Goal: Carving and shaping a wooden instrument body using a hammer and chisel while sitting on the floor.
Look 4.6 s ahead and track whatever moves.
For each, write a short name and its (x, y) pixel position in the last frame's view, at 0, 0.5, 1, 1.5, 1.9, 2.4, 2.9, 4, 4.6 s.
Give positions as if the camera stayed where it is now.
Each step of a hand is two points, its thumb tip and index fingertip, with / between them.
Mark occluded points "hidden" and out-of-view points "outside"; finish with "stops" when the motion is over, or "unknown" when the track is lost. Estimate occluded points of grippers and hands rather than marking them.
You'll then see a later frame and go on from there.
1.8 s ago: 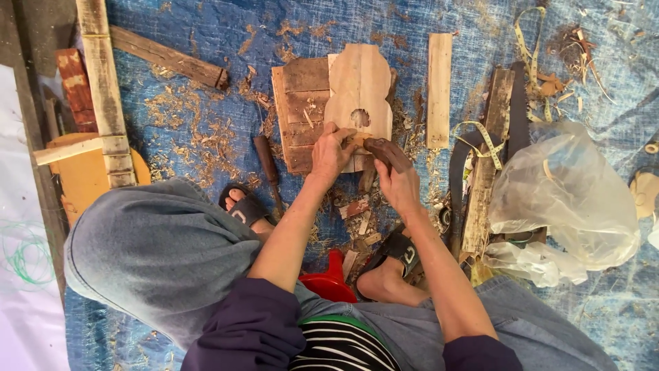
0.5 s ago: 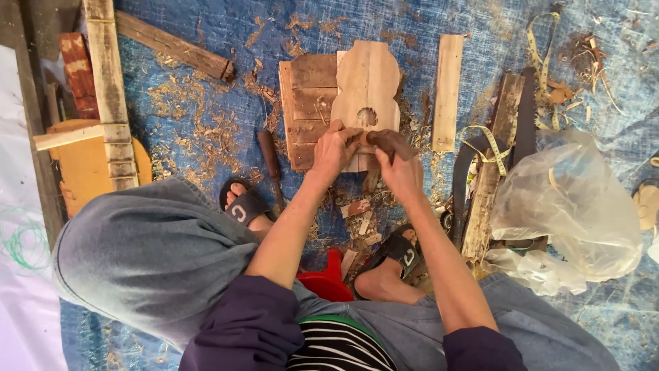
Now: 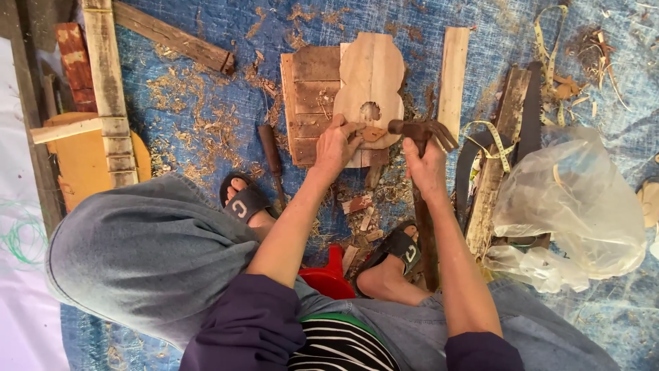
claw hammer with wooden handle: (422, 180) (429, 180) (404, 227) (409, 182) (401, 193) (389, 187) (400, 192) (409, 166) (423, 157)
right hand: (405, 136)/(409, 152) (469, 109)/(449, 116) (429, 166)/(410, 174) (457, 137)/(433, 138) (425, 155)/(404, 160) (400, 147)/(389, 159) (406, 152)/(397, 163) (391, 143)/(399, 140) (404, 130)/(407, 128)

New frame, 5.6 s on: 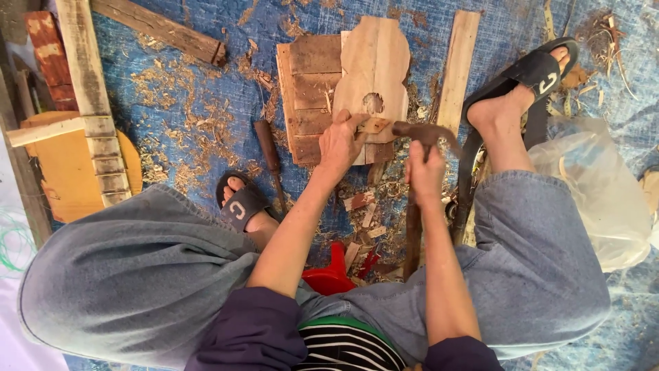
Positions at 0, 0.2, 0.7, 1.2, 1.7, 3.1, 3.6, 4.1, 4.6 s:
claw hammer with wooden handle: (418, 180) (422, 181) (416, 162) (417, 147) (411, 168) (438, 185) (414, 175) (414, 191) (394, 199)
guitar-shaped wooden board with sound hole: (373, 78) (373, 78) (373, 78) (373, 78) (373, 78) (373, 78) (373, 78) (371, 81) (396, 91)
small wooden bridge piece: (374, 126) (372, 127) (368, 127) (372, 119) (368, 123) (374, 124) (373, 125) (368, 125) (410, 127)
left hand: (363, 134)/(367, 118) (362, 134)/(366, 119) (359, 136)/(363, 120) (356, 134)/(358, 118) (354, 136)/(357, 113) (365, 133)/(364, 119) (362, 133)/(361, 128) (342, 116)/(315, 96) (361, 122)/(344, 109)
right hand: (418, 138)/(413, 147) (433, 132)/(417, 145) (399, 139)/(402, 144) (396, 135)/(406, 131) (389, 150)/(395, 148) (424, 132)/(435, 144) (399, 136)/(403, 148) (414, 147)/(419, 150) (390, 168)/(406, 158)

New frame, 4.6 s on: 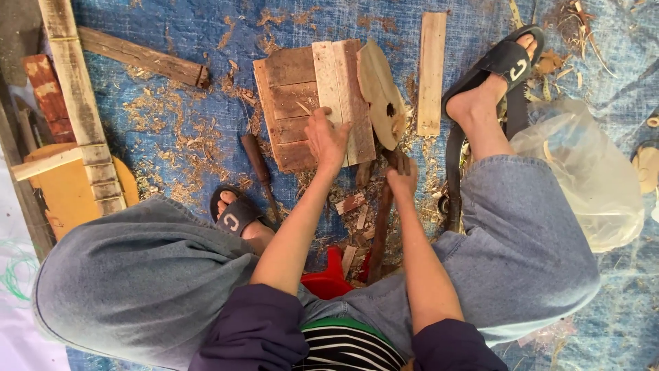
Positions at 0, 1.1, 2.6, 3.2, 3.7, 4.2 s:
claw hammer with wooden handle: (388, 196) (396, 222) stops
guitar-shaped wooden board with sound hole: (380, 93) (398, 69) (376, 63) (381, 68) (346, 93) (350, 81)
left hand: (349, 125)/(332, 115) (340, 132)/(339, 122) (348, 108)/(345, 87) (369, 120)/(352, 90) (357, 119)/(348, 104) (361, 126)/(349, 118)
right hand: (386, 167)/(401, 157) (411, 110)/(414, 92) (410, 137)/(410, 121) (403, 136)/(404, 131) (376, 144)/(386, 138) (415, 139)/(433, 120)

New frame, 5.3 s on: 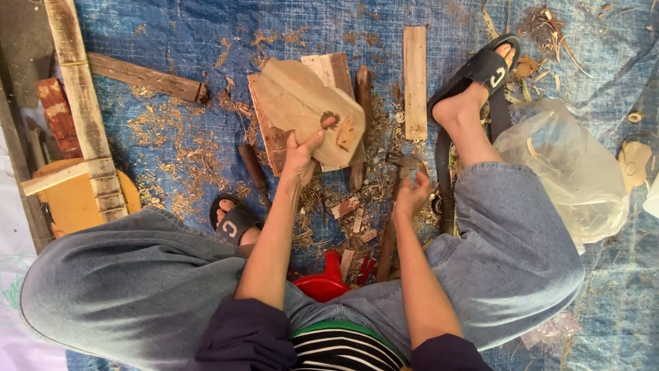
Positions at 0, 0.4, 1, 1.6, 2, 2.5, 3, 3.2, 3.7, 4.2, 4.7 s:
claw hammer with wooden handle: (394, 211) (394, 198) (391, 197) (391, 194) (386, 156) (387, 151) (388, 165) (376, 167) (372, 169) (373, 162) (376, 144)
guitar-shaped wooden board with sound hole: (309, 109) (300, 108) (303, 112) (300, 117) stops
small wooden bridge piece: (346, 133) (333, 129) (338, 133) (335, 135) (329, 138) stops
left hand: (322, 132)/(312, 127) (313, 135)/(289, 141) (327, 132)/(334, 121) (329, 139)/(334, 124) (308, 134)/(258, 116) (312, 137)/(268, 115) (319, 138)/(279, 114) (318, 139)/(280, 115) (317, 137)/(278, 117) stops
right hand: (405, 175)/(416, 170) (385, 191)/(402, 190) (381, 190)/(390, 191) (387, 185)/(394, 181) (379, 155)/(387, 148) (380, 149)/(389, 131) (383, 147)/(390, 132) (371, 154)/(372, 142) (368, 152)/(369, 139) (370, 153)/(375, 140) (370, 150)/(384, 123)

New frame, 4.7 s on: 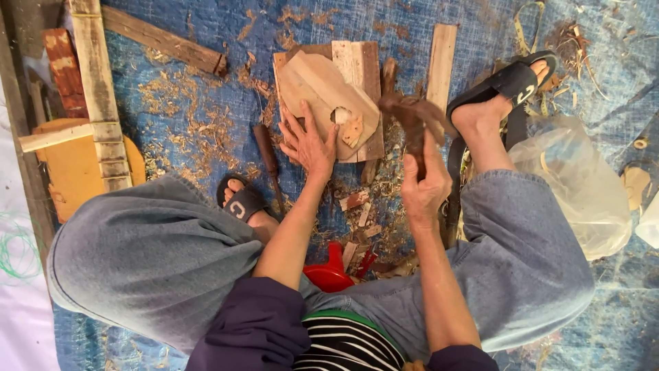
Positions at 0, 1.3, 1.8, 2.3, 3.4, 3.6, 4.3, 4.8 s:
claw hammer with wooden handle: (417, 149) (406, 162) (418, 162) (406, 205) (424, 240) stops
guitar-shaped wooden board with sound hole: (326, 102) (326, 102) (326, 102) (334, 109) (415, 89) (419, 88) (409, 88) (411, 88)
left hand: (337, 127)/(303, 104) (338, 128)/(304, 106) (331, 124)/(295, 104) (312, 112)/(294, 115) (398, 138)/(386, 120) (401, 136)/(387, 122) (391, 139)/(378, 127) (389, 136)/(379, 124)
right hand: (407, 154)/(425, 129) (393, 156)/(406, 138) (405, 155)/(412, 147) (408, 181)/(423, 181) (411, 159)/(405, 151) (413, 158)/(405, 152) (401, 158)/(401, 146) (395, 163)/(405, 152)

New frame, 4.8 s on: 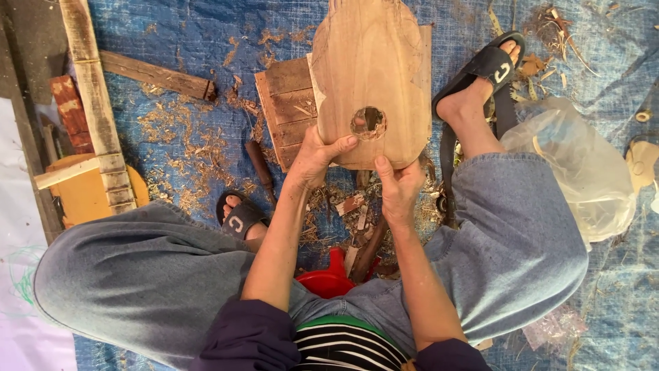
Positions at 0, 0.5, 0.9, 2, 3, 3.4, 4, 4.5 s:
guitar-shaped wooden board with sound hole: (369, 85) (370, 84) (345, 92) (334, 101) (331, 96) stops
small wooden bridge piece: hidden hidden (377, 127) (353, 137) (347, 135) (347, 133) (348, 126) (348, 126)
left hand: (363, 134)/(353, 124) (365, 128)/(345, 104) (354, 143)/(349, 127) (337, 140)/(326, 134) (331, 140)/(320, 114) (332, 139)/(320, 113) (335, 153)/(337, 129) (332, 154)/(338, 130)
right hand: (380, 161)/(390, 148) (377, 155)/(391, 143) (379, 152)/(373, 148) (356, 140)/(362, 148) (352, 138)/(370, 143) (353, 141)/(368, 145) (388, 189)/(401, 191) (391, 189)/(409, 190)

